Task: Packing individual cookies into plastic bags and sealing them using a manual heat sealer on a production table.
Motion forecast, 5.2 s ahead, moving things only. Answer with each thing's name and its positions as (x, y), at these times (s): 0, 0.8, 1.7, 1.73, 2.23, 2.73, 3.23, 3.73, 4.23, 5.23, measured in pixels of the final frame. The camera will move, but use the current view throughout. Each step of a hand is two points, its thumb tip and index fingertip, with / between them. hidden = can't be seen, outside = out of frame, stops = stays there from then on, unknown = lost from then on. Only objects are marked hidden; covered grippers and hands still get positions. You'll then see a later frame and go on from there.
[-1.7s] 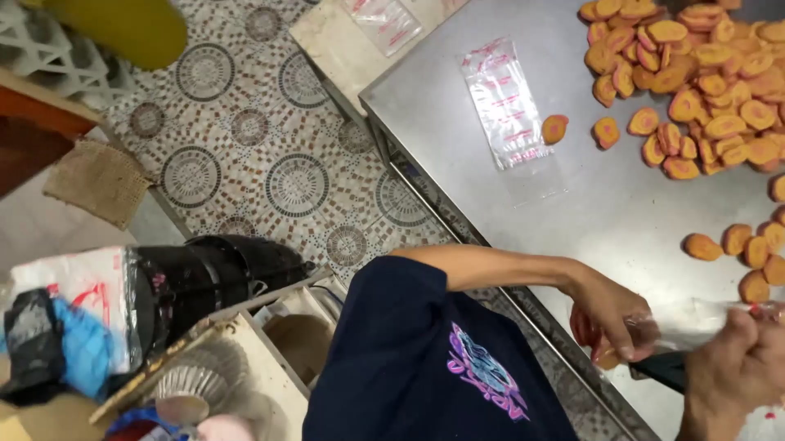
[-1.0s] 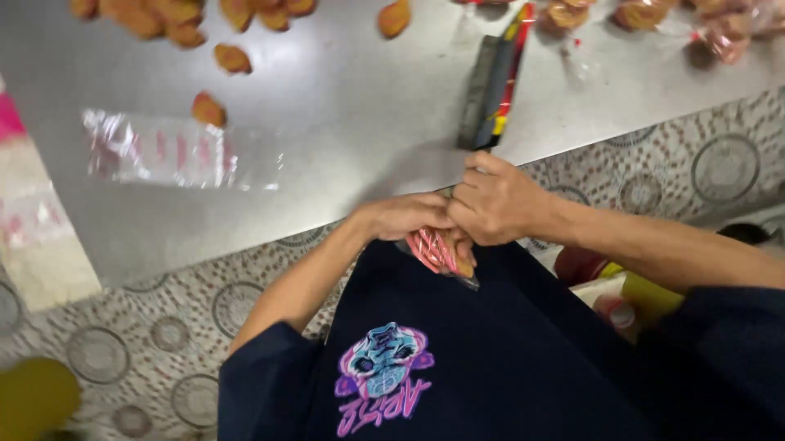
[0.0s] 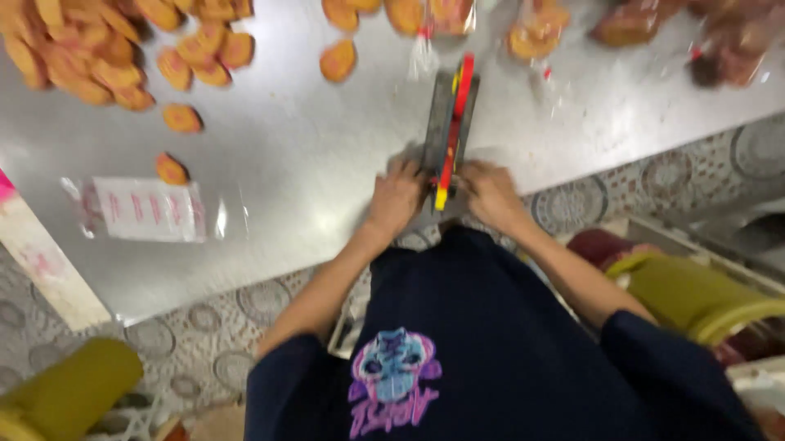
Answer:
clear bag of cookies: (415, 202) outside hidden hidden hidden hidden hidden hidden hidden hidden
clear bag of cookies: hidden outside (250, 257) (242, 276) (305, 278) (387, 139) (390, 76) outside outside hidden
clear bag of cookies: hidden outside hidden hidden hidden hidden hidden outside outside (291, 297)
left hand: (429, 185)/(428, 179) outside (319, 189)/(323, 199) (316, 204)/(323, 217) (342, 243)/(342, 241) (412, 155)/(406, 154) (405, 109)/(399, 106) outside outside (305, 300)/(307, 305)
right hand: (456, 181)/(459, 179) outside (368, 91)/(308, 84) (354, 150)/(281, 154) (361, 242)/(352, 232) (429, 151)/(436, 164) (423, 91)/(440, 62) outside outside (286, 268)/(309, 258)

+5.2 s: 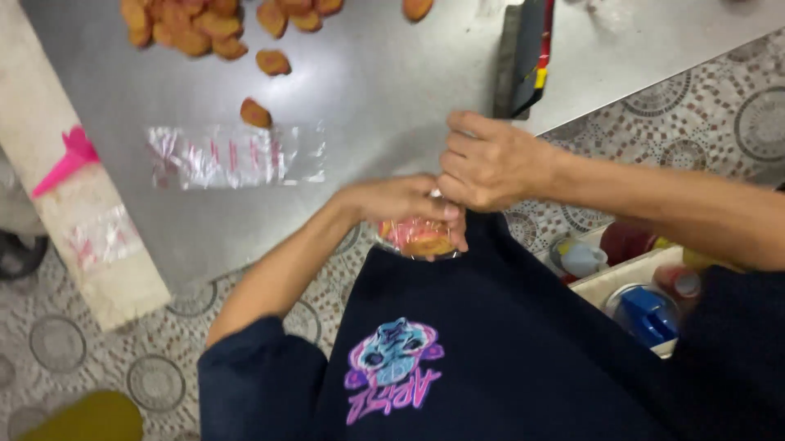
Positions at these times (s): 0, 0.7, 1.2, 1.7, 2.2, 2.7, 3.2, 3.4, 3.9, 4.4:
clear bag of cookies: (420, 233) (501, 125) (509, 44) outside hidden hidden hidden hidden hidden hidden
clear bag of cookies: outside outside outside outside outside (474, 166) (404, 216) (405, 236) (471, 162) (486, 119)
left hand: (461, 210)/(455, 223) (551, 78)/(542, 83) (521, 48)/(514, 48) outside outside (460, 187)/(499, 161) (444, 200)/(444, 217) (448, 221)/(437, 234) (523, 127)/(522, 149) (508, 96)/(503, 91)
right hand: (441, 175)/(459, 172) (562, 90)/(565, 110) outside outside outside (441, 98)/(460, 26) (461, 166)/(463, 156) (434, 196)/(454, 188) (536, 125)/(517, 105) (526, 100)/(531, 115)

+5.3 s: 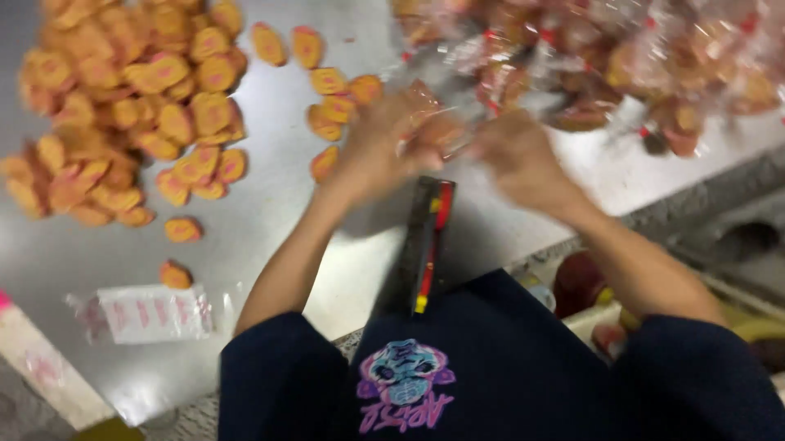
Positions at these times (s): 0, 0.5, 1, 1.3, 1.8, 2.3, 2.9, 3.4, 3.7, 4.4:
clear plastic bag: hidden hidden hidden (203, 317) (190, 356) (286, 377) (107, 390) (87, 402) outside outside
handful of swirl cookies: hidden hidden hidden hidden hidden hidden (170, 159) (203, 155) (202, 159) (212, 263)
left hand: (433, 148)/(414, 121) (303, 169)/(296, 138) (64, 375)/(53, 368) (155, 351)/(146, 345) (163, 399)/(166, 395) (289, 375)/(280, 375) (104, 376)/(101, 377) (80, 389)/(79, 390) (113, 436)/(114, 437) outside
right hand: (470, 149)/(468, 156) (350, 146)/(341, 100) (219, 130)/(204, 110) (229, 312)/(229, 284) (233, 323)/(249, 330) (284, 375)/(290, 376) (172, 160)/(184, 154) (201, 161)/(216, 140) (200, 168)/(199, 132) (206, 269)/(213, 259)

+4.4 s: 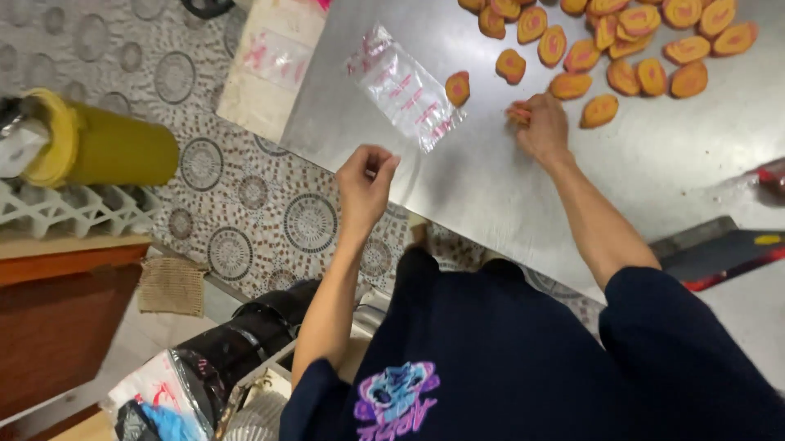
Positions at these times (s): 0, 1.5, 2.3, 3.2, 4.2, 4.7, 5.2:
clear plastic bag: (402, 181) (488, 162) (444, 152) (461, 276) (516, 344) (516, 296) (544, 288)
handful of swirl cookies: (520, 114) (484, 170) hidden hidden hidden hidden hidden
handful of swirl cookies: hidden (568, 73) (462, 148) (460, 286) hidden hidden hidden
left hand: (395, 161)/(389, 162) (469, 159)/(474, 159) (437, 134)/(440, 140) (470, 252)/(469, 253) (542, 375)/(541, 375) (554, 322)/(535, 317) (560, 318)/(556, 312)
right hand: (513, 112)/(523, 112) (476, 184)/(482, 167) (460, 154)/(465, 146) (448, 288)/(484, 280) (556, 350)/(570, 349) (598, 322)/(596, 318) (574, 320)/(562, 333)

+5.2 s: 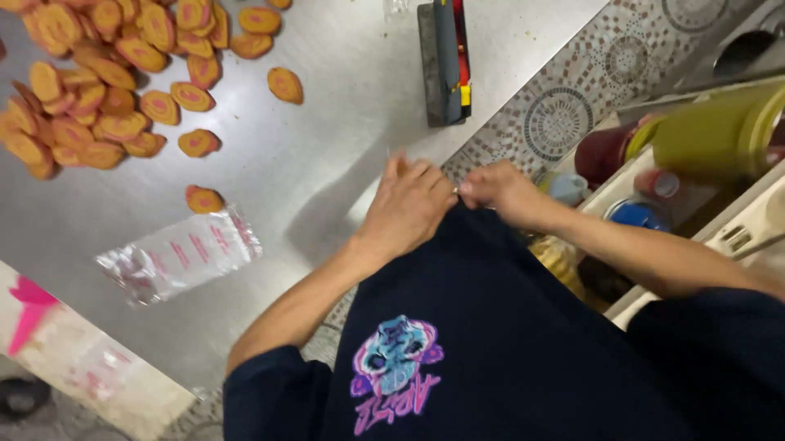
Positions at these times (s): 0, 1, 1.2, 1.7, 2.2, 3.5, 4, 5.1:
black bag sealer with red tape: (445, 61) (445, 61) (445, 61) (445, 61) (375, 92) (287, 165) stops
clear plastic bag: (423, 202) (420, 119) (419, 107) outside hidden hidden hidden hidden
clear plastic bag: hidden hidden hidden hidden hidden (289, 169) (349, 309) (387, 186)
left hand: (456, 200)/(450, 199) (431, 113)/(424, 122) (439, 98)/(431, 86) (274, 228)/(246, 226) (259, 193)/(245, 178) (219, 147)/(204, 156) (323, 354)/(326, 323) (444, 203)/(403, 128)
right hand: (460, 189)/(470, 204) (495, 44)/(490, 21) (438, 101)/(448, 94) outside (379, 90)/(392, 76) (264, 137)/(279, 109) (375, 298)/(372, 270) (396, 202)/(405, 181)

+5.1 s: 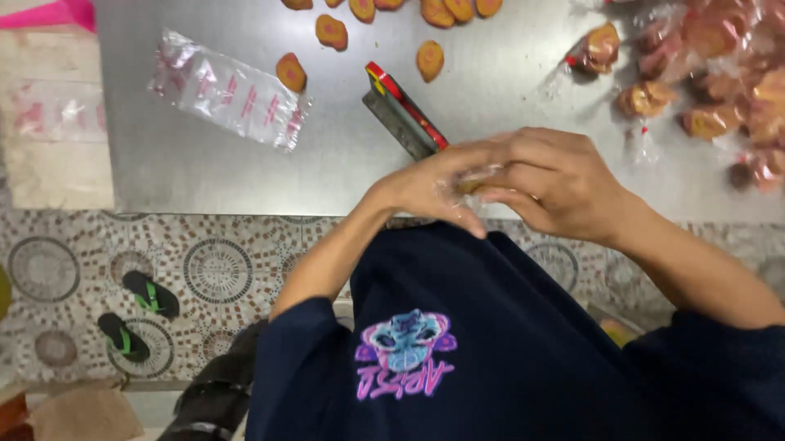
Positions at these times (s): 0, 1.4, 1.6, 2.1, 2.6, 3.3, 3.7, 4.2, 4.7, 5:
clear plastic bag: (472, 186) (375, 249) (380, 199) (378, 152) (358, 211) (552, 38) hidden hidden hidden hidden
clear plastic bag: hidden hidden hidden hidden hidden hidden (218, 104) (210, 112) (351, 26) (366, 108)
stack of pink-printed plastic bags: (231, 91) (231, 91) (231, 91) (231, 91) (231, 91) (231, 91) (196, 86) (171, 82) (206, 96) (206, 96)
left hand: (489, 237)/(518, 160) (399, 213)/(407, 222) (416, 208)/(406, 210) (392, 147)/(383, 148) (366, 208)/(364, 218) (271, 107)/(270, 112) (234, 118)/(234, 121) (247, 157)/(201, 73) (300, 53)/(287, 70) (332, 104)/(314, 112)
right hand: (479, 199)/(494, 193) (401, 209)/(393, 203) (421, 204)/(433, 222) (398, 133)/(412, 146) (444, 148)/(429, 115) (499, 124)/(498, 102) (248, 131)/(252, 129) (217, 116)/(229, 116) (421, 2)/outside (402, 69)/(409, 87)

